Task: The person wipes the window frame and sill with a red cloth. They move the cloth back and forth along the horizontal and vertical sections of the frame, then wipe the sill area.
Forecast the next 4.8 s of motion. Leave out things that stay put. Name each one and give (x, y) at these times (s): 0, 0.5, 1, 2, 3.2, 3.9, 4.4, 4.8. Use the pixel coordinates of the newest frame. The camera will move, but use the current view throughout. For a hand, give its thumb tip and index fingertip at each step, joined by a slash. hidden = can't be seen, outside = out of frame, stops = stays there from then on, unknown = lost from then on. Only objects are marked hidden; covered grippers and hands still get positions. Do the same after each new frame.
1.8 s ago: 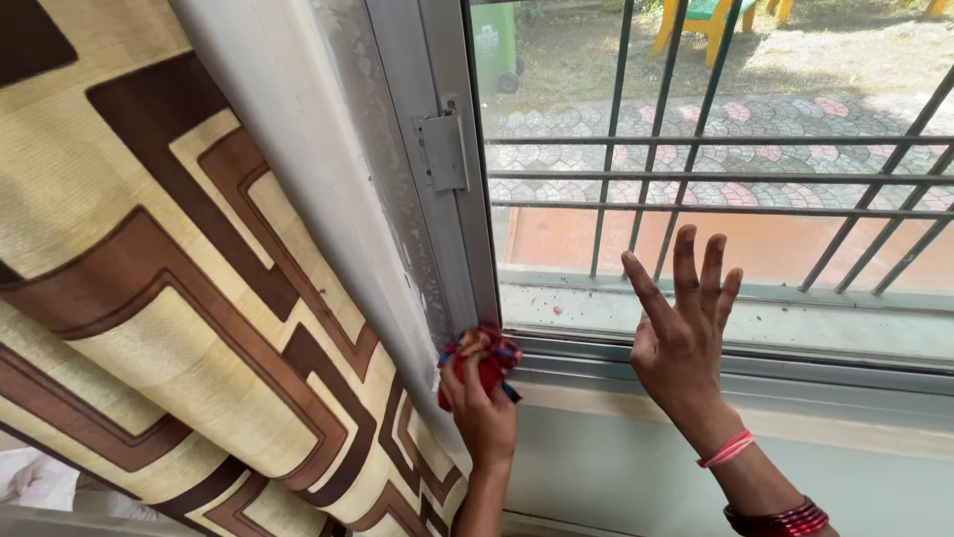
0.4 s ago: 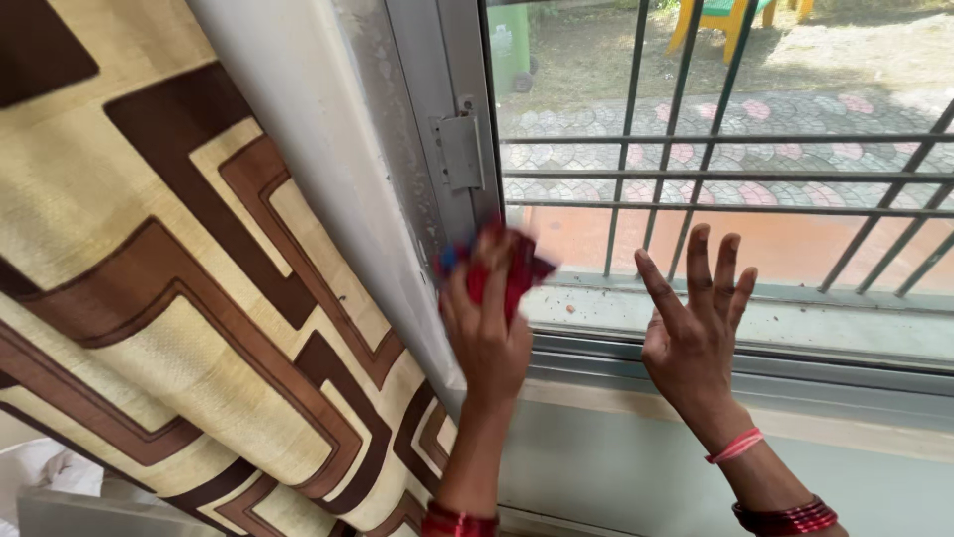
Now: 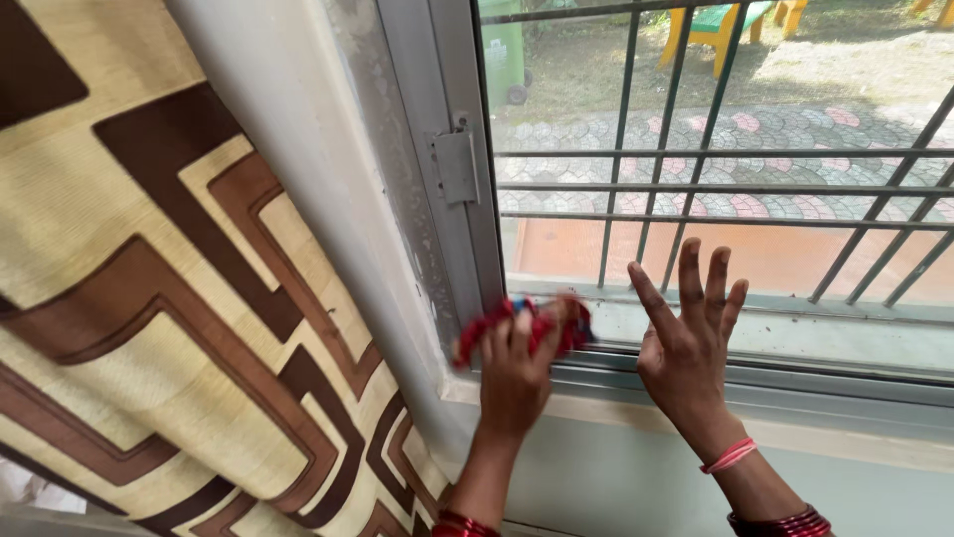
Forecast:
red patterned cloth: (525, 328) (532, 291) (525, 241) (608, 354) (564, 354) (552, 252) (542, 287) (536, 252)
left hand: (534, 344)/(554, 300) (532, 326)/(550, 282) (519, 289)/(537, 237) (482, 329)/(467, 251) (483, 340)/(468, 254) (464, 351)/(468, 255) (464, 343)/(466, 252) (462, 340)/(458, 253)
right hand: (668, 321)/(628, 268) (665, 324)/(627, 271) (659, 326)/(628, 271) (603, 362)/(565, 342) (549, 374)/(512, 366) (519, 280)/(516, 251) (535, 313)/(497, 264) (498, 254)/(502, 227)

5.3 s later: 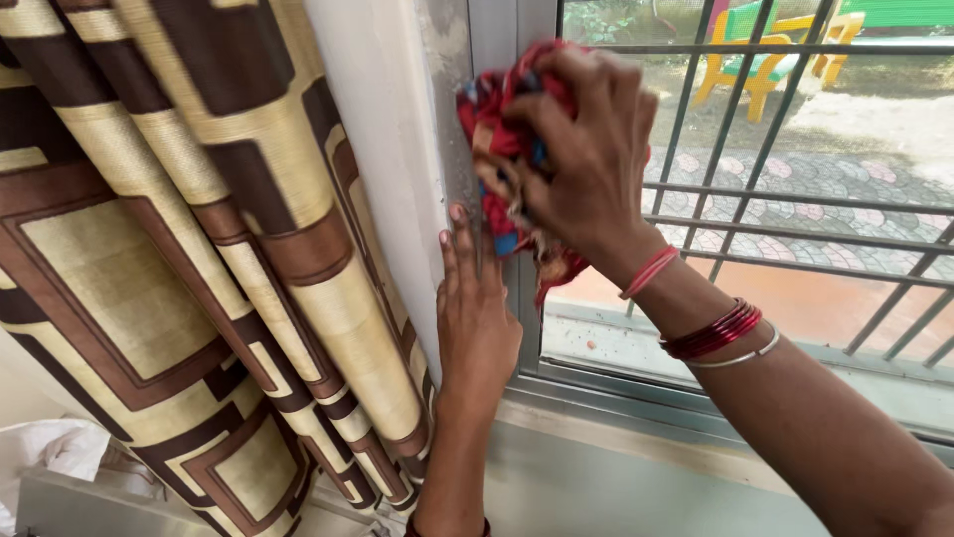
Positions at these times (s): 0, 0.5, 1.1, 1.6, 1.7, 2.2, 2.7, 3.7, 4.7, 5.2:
red patterned cloth: (529, 157) (541, 131) (602, 45) (619, 25) outside outside outside outside outside (556, 63)
left hand: (493, 292)/(477, 218) (497, 290)/(487, 213) (468, 277)/(474, 204) (439, 159)/(453, 67) (417, 76)/outside (376, 8)/outside (374, 5)/outside (373, 11)/outside (360, 15)/outside (375, 60)/outside
right hand: (513, 179)/(524, 150) (557, 100)/(535, 67) (544, 8)/outside (590, 0)/outside outside outside outside outside outside (595, 72)/outside

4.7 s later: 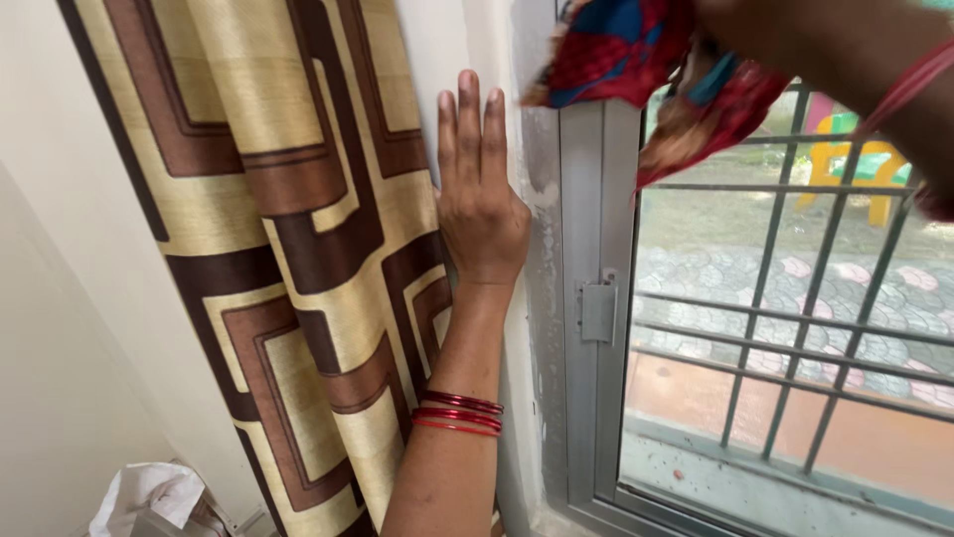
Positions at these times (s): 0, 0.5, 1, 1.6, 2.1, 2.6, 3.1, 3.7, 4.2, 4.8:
red patterned cloth: (663, 75) (636, 209) (643, 343) (635, 400) (633, 504) (615, 488) (690, 439) (710, 391) (671, 490) (749, 518)
left hand: (471, 170)/(497, 90) (477, 200)/(511, 126) (571, 412)/(547, 353) (583, 480)/(565, 393) (576, 474)/(566, 419) (557, 491)/(612, 484) (602, 474)/(587, 407) (586, 494)/(597, 406) (589, 486)/(598, 411) (595, 473)/(593, 415)
right hand: (656, 116)/(607, 57) (674, 217)/(647, 147) (672, 382)/(656, 319) (663, 433)/(638, 385) (658, 515)/(650, 467) outside/(604, 502) (684, 501)/(688, 471) (698, 449)/(693, 423) outside/(641, 508) outside/(726, 509)

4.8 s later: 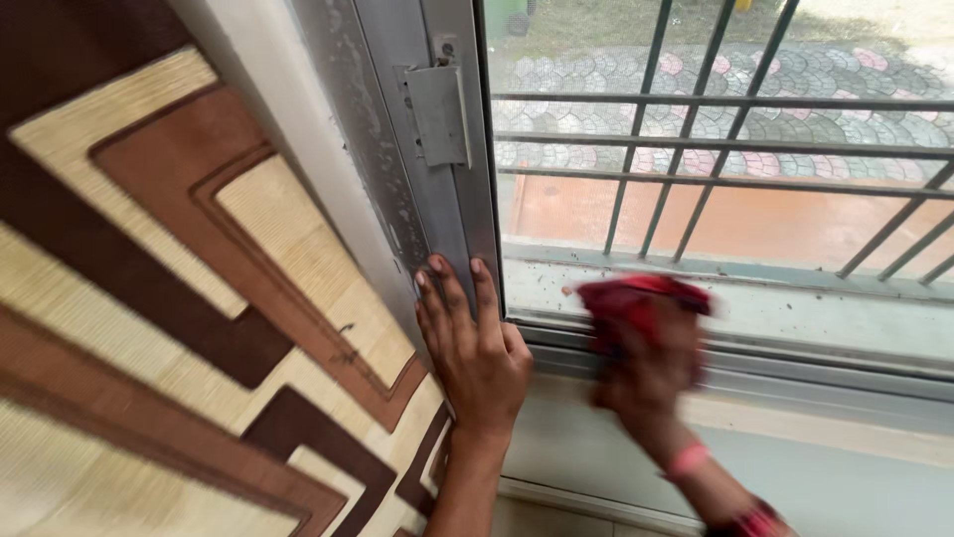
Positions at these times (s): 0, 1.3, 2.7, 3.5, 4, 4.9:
red patterned cloth: (641, 321) (731, 300) (675, 355) (710, 368) (568, 349) (560, 348)
left hand: (486, 320)/(475, 259) (473, 321)/(473, 260) (456, 330)/(475, 261) (462, 318)/(476, 260) (470, 320)/(476, 258) (476, 320)/(477, 258)
right hand: (613, 363)/(620, 319) (717, 337)/(709, 297) (652, 388)/(640, 362) (685, 398)/(677, 378) (538, 368)/(523, 359) (525, 378)/(512, 357)

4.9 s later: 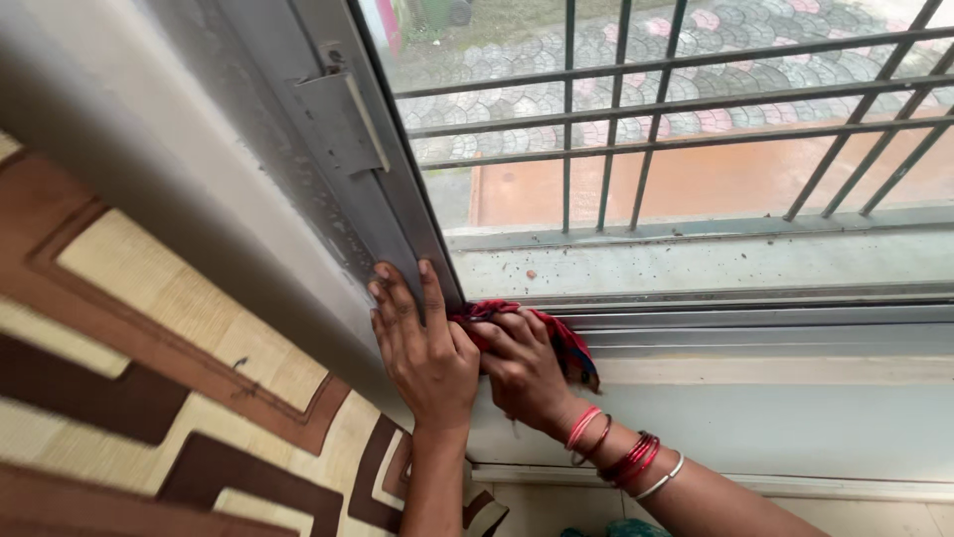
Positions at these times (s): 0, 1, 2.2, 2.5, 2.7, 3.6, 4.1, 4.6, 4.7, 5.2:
red patterned cloth: (525, 334) (570, 338) (687, 325) (523, 330) (618, 308) (681, 314) (530, 329) (704, 326) (647, 330) (625, 342)
left hand: (434, 319)/(423, 259) (429, 324)/(427, 262) (429, 313)/(425, 260) (419, 321)/(426, 265) (419, 325)/(426, 267) (417, 324)/(425, 267) (420, 316)/(426, 265) (422, 320)/(426, 266) (422, 322)/(424, 265) (413, 323)/(426, 266)
right hand: (495, 368)/(479, 350) (555, 381)/(548, 356) (666, 317)/(656, 318) (493, 338)/(479, 330) (619, 316)/(613, 313) (671, 307)/(662, 309) (478, 337)/(464, 328) (684, 320)/(666, 316) (612, 324)/(598, 323) (625, 350)/(613, 330)

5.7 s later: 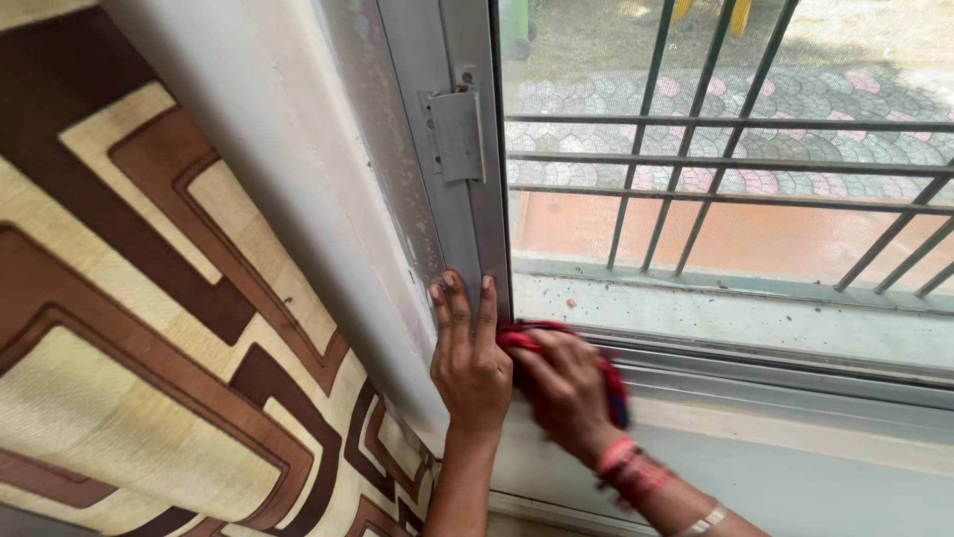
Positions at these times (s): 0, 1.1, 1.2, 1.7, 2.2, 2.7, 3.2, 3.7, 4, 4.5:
red patterned cloth: (563, 365) (656, 385) (689, 389) (549, 355) (703, 414) (618, 343) (680, 342) (561, 371) (500, 358) (547, 336)
left hand: (466, 333)/(487, 277) (459, 333)/(487, 277) (461, 333)/(486, 276) (452, 332)/(485, 279) (452, 333)/(486, 281) (452, 335)/(487, 284) (458, 329)/(486, 286) (504, 372)/(521, 346) (474, 352)/(460, 319) (573, 346)/(572, 312)
right hand: (532, 374)/(529, 347) (634, 387)/(619, 367) (673, 393)/(656, 372) (514, 395)/(493, 356) (681, 433)/(655, 406) (566, 405)/(593, 349) (647, 355)/(671, 316) (580, 388)/(580, 337) (628, 399)/(646, 355) (714, 338)/(770, 276)

